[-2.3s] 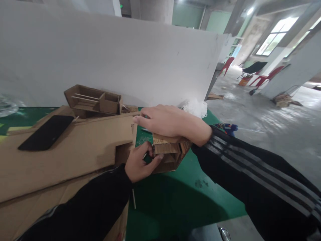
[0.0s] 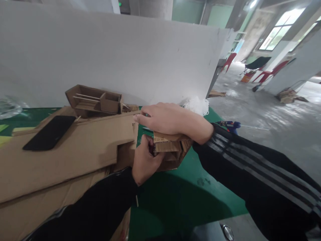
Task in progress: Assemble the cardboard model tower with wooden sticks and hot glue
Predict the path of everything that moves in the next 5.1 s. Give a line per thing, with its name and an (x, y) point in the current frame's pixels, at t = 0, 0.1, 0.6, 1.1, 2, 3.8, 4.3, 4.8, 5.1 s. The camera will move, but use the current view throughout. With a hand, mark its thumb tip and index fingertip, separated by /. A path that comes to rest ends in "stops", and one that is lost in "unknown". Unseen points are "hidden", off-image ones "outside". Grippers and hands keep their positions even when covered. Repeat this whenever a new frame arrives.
black smartphone: (50, 133) (50, 133) (50, 133) (50, 133) (50, 133) hidden hidden (49, 133) (58, 141)
left hand: (163, 149)/(153, 146) (163, 150)/(153, 146) (165, 152)/(154, 142) (160, 152)/(159, 139) (161, 150)/(159, 143) unknown

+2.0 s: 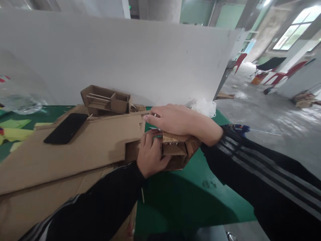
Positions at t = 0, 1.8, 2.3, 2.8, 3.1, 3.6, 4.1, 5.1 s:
black smartphone: (66, 128) hidden hidden (66, 129) (74, 136) (74, 137) (74, 139) (68, 142)
right hand: (146, 120)/(153, 123) (146, 119)/(155, 125) (146, 118)/(155, 124) (146, 118)/(154, 123) (148, 120)/(153, 122) (149, 122)/(150, 121) (146, 117)/(155, 123) (158, 110)/(151, 103)

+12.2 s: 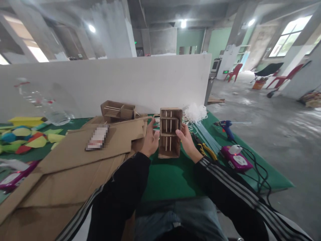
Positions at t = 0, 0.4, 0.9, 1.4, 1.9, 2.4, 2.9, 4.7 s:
cardboard model tower with wooden sticks: (170, 133) (173, 132) (172, 134) (170, 134) (170, 134) (170, 134) (171, 134) (189, 124)
left hand: (158, 132)/(155, 120) (170, 140)/(163, 129) (173, 140)/(173, 143) (175, 142)/(171, 148) (175, 144)/(171, 147) (176, 147)/(173, 148) (176, 148)/(173, 148) (165, 139)/(165, 132)
right hand: (177, 130)/(178, 123) (182, 127)/(179, 125) (179, 130)/(179, 126) (178, 130)/(178, 126) (178, 130)/(178, 125) (178, 130)/(178, 126) (178, 131)/(178, 125) (199, 125)/(193, 123)

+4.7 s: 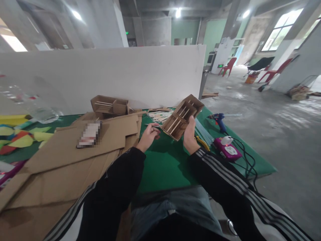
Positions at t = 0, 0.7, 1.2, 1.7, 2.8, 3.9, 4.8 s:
cardboard model tower with wooden sticks: (183, 118) (182, 118) (176, 120) (170, 123) (166, 127) (171, 123) (170, 123)
left hand: (159, 133)/(159, 126) (160, 130)/(157, 123) (140, 122)/(138, 121) (160, 131)/(159, 125) (149, 121)/(160, 127) (157, 130)/(157, 130) (156, 127)/(156, 129)

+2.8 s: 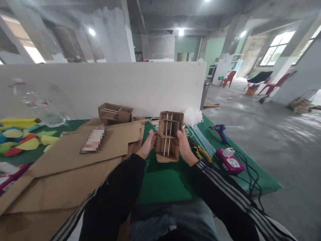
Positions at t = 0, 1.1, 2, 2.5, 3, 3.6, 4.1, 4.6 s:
cardboard model tower with wooden sticks: (169, 136) (174, 132) (173, 133) (171, 134) (171, 134) (171, 135) (170, 142) (172, 143)
left hand: (152, 130)/(163, 135) (160, 138)/(160, 138) (159, 136)/(158, 137) (161, 139)/(159, 137) (161, 139)/(159, 138) (161, 137)/(161, 139) (155, 131)/(162, 133) (160, 135)/(165, 137)

